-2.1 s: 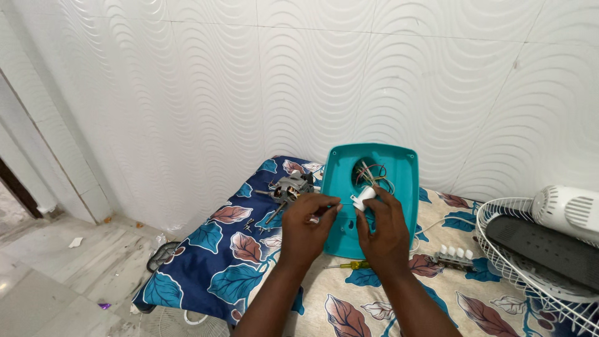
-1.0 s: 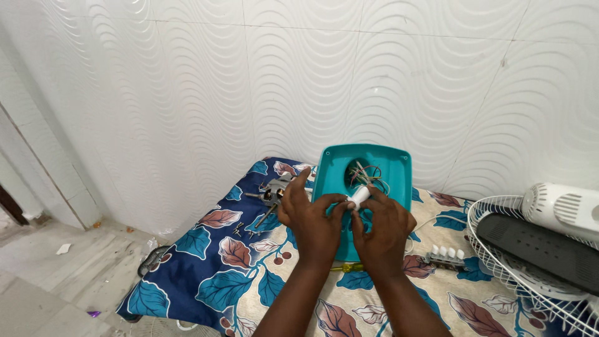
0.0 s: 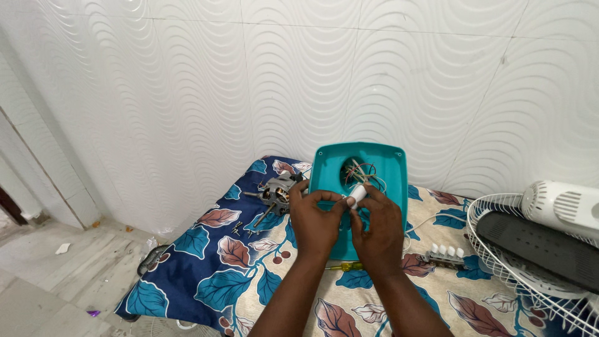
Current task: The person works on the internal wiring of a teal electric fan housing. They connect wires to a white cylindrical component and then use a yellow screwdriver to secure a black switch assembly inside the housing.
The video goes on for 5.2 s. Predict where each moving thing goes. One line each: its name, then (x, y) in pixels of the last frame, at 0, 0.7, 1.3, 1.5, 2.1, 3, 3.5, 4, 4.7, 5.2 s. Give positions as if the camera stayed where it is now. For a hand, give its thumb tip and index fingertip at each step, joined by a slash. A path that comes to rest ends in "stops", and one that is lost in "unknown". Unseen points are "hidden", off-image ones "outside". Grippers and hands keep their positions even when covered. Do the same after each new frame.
teal fan housing: (358, 197) (357, 196) (357, 196) (357, 196) (357, 197) (357, 196) (352, 197) (352, 199) (354, 199) (346, 197)
white cylindrical capacitor: (357, 195) (354, 195) (355, 196) (354, 196) (355, 197) (354, 196) (349, 195) (348, 198) (350, 197) (343, 195)
yellow screwdriver: (345, 266) (345, 266) (345, 266) (345, 266) (345, 266) (345, 266) (345, 266) (345, 266) (345, 270) (357, 246)
left hand: (352, 199)/(338, 200) (349, 200)/(334, 199) (339, 203)/(341, 199) (342, 201)/(339, 197) (340, 201)/(342, 192) (337, 204)/(343, 194) (335, 209)/(327, 194) (340, 213)/(326, 198) (329, 210)/(308, 181) (333, 207)/(326, 198)
right hand: (353, 213)/(362, 201) (351, 213)/(360, 202) (350, 213)/(359, 201) (350, 213)/(360, 202) (349, 213)/(359, 201) (349, 213)/(360, 201) (345, 217)/(354, 201) (351, 244)/(356, 241) (350, 282)/(352, 267) (351, 252)/(358, 240)

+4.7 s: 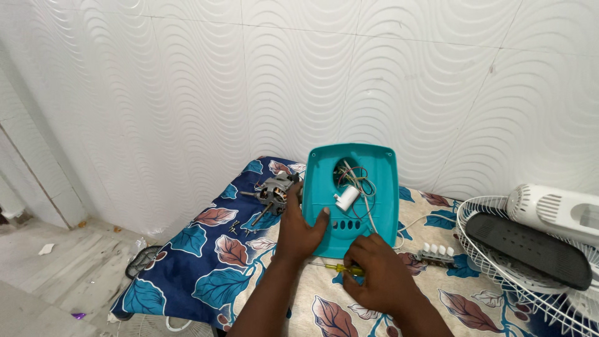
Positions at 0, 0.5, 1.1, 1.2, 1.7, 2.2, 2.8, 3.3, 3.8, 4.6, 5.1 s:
teal fan housing: (351, 199) (343, 197) (361, 198) (361, 197) (359, 193) (351, 185) (358, 185) stops
white cylindrical capacitor: (347, 198) (341, 195) (357, 196) (357, 196) (354, 193) (346, 184) (353, 187) stops
yellow screwdriver: (343, 268) (355, 245) (377, 225) (377, 225) (379, 226) (370, 221) stops
left hand: (327, 209)/(306, 181) (331, 206)/(323, 198) (327, 220)/(321, 190) (326, 217)/(320, 188) (318, 206)/(312, 187) (313, 201)/(308, 187) (316, 204)/(314, 186) stops
right hand: (347, 280)/(349, 265) (349, 250)/(355, 239) (373, 232)/(381, 221) (374, 232)/(382, 222) (372, 231)/(383, 220) (367, 232)/(374, 215) (371, 228)/(379, 217) (367, 230)/(379, 219) (370, 229)/(383, 220) (378, 227)/(389, 240) (373, 230)/(389, 239)

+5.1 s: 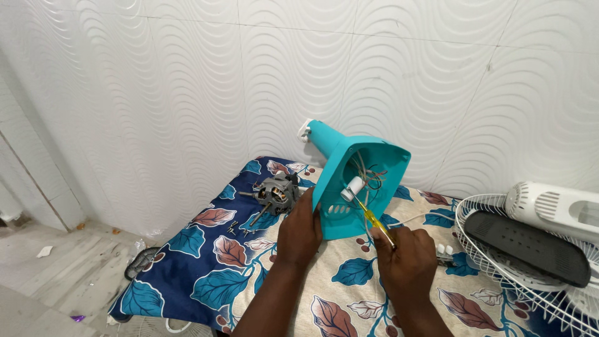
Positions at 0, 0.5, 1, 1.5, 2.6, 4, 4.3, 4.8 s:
teal fan housing: (358, 184) (360, 186) (360, 186) (363, 187) (365, 187) (383, 184) (382, 184) (369, 192)
white cylindrical capacitor: (353, 188) (355, 190) (355, 190) (358, 193) (360, 192) (392, 198) (390, 197) (367, 192)
yellow screwdriver: (373, 219) (377, 220) (378, 220) (377, 220) (378, 222) (381, 234) (382, 234) (378, 230)
left hand: (318, 207)/(315, 190) (320, 210)/(317, 190) (319, 210)/(316, 190) (320, 213)/(319, 192) (321, 215)/(322, 191) (336, 229)/(339, 201) (337, 229)/(339, 203) (346, 216)/(330, 199)
right hand: (372, 231)/(389, 239) (373, 230)/(389, 228) (379, 230)/(391, 227) (379, 229)/(390, 236) (375, 231)/(384, 232) (379, 222)/(382, 207) (380, 223)/(382, 207) (372, 235)/(387, 216)

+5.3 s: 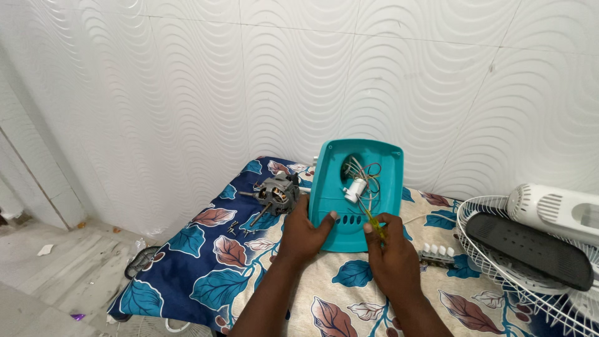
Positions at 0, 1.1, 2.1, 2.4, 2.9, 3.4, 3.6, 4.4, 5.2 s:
left hand: (334, 215)/(322, 206) (329, 209)/(324, 198) (324, 204)/(314, 196) (324, 207)/(316, 200) (322, 206)/(318, 193) (321, 211)/(319, 193) (323, 212)/(319, 193) (322, 217)/(320, 193) (324, 204)/(319, 199)
right hand: (367, 227)/(377, 223) (374, 225)/(379, 216) (365, 232)/(371, 219) (364, 232)/(371, 218) (365, 232)/(371, 224) (363, 232)/(371, 230) (367, 229)/(374, 232) (368, 228)/(368, 232) (364, 229)/(375, 231)

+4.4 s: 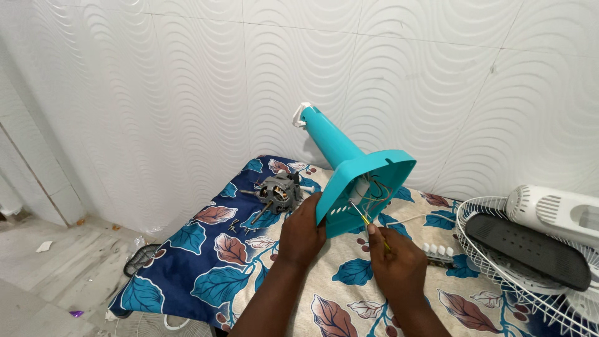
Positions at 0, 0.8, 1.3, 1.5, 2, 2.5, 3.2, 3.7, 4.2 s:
white cylindrical capacitor: (359, 190) (352, 188) (355, 186) (352, 184) (353, 184) (350, 183) (352, 183) (358, 188) (349, 183)
left hand: (323, 217)/(321, 193) (325, 203)/(319, 199) (328, 207)/(324, 201) (328, 205)/(323, 201) (321, 208)/(318, 196) (319, 207)/(316, 196) (320, 207)/(317, 193) (319, 214)/(319, 192) (318, 204)/(314, 194)
right hand: (369, 228)/(369, 232) (364, 229)/(375, 231) (371, 225)/(381, 230) (368, 229)/(379, 233) (361, 232)/(374, 226) (363, 233)/(370, 221) (366, 234)/(372, 220) (364, 233)/(370, 226) (360, 231)/(372, 230)

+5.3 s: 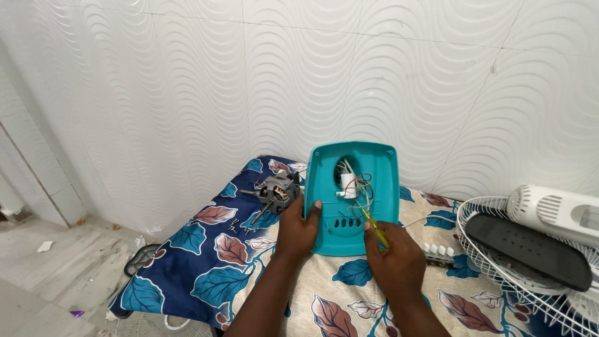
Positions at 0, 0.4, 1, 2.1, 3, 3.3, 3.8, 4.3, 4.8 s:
yellow screwdriver: (374, 227) (377, 231) (391, 218) (367, 241) (373, 233) (386, 227) (386, 234) (434, 236) (437, 248)
left hand: (321, 202)/(322, 202) (317, 200)/(320, 194) (312, 199)/(318, 194) (314, 201)/(322, 206) (316, 202)/(323, 210) (316, 195)/(315, 199) (315, 195)/(308, 187) (326, 209)/(305, 179) (325, 209)/(306, 180)
right hand: (366, 226)/(374, 226) (368, 229)/(376, 232) (383, 221)/(390, 222) (358, 240)/(360, 221) (371, 235)/(372, 217) (376, 226)/(390, 230) (378, 227)/(385, 242) (427, 232)/(436, 235) (411, 258)/(435, 244)

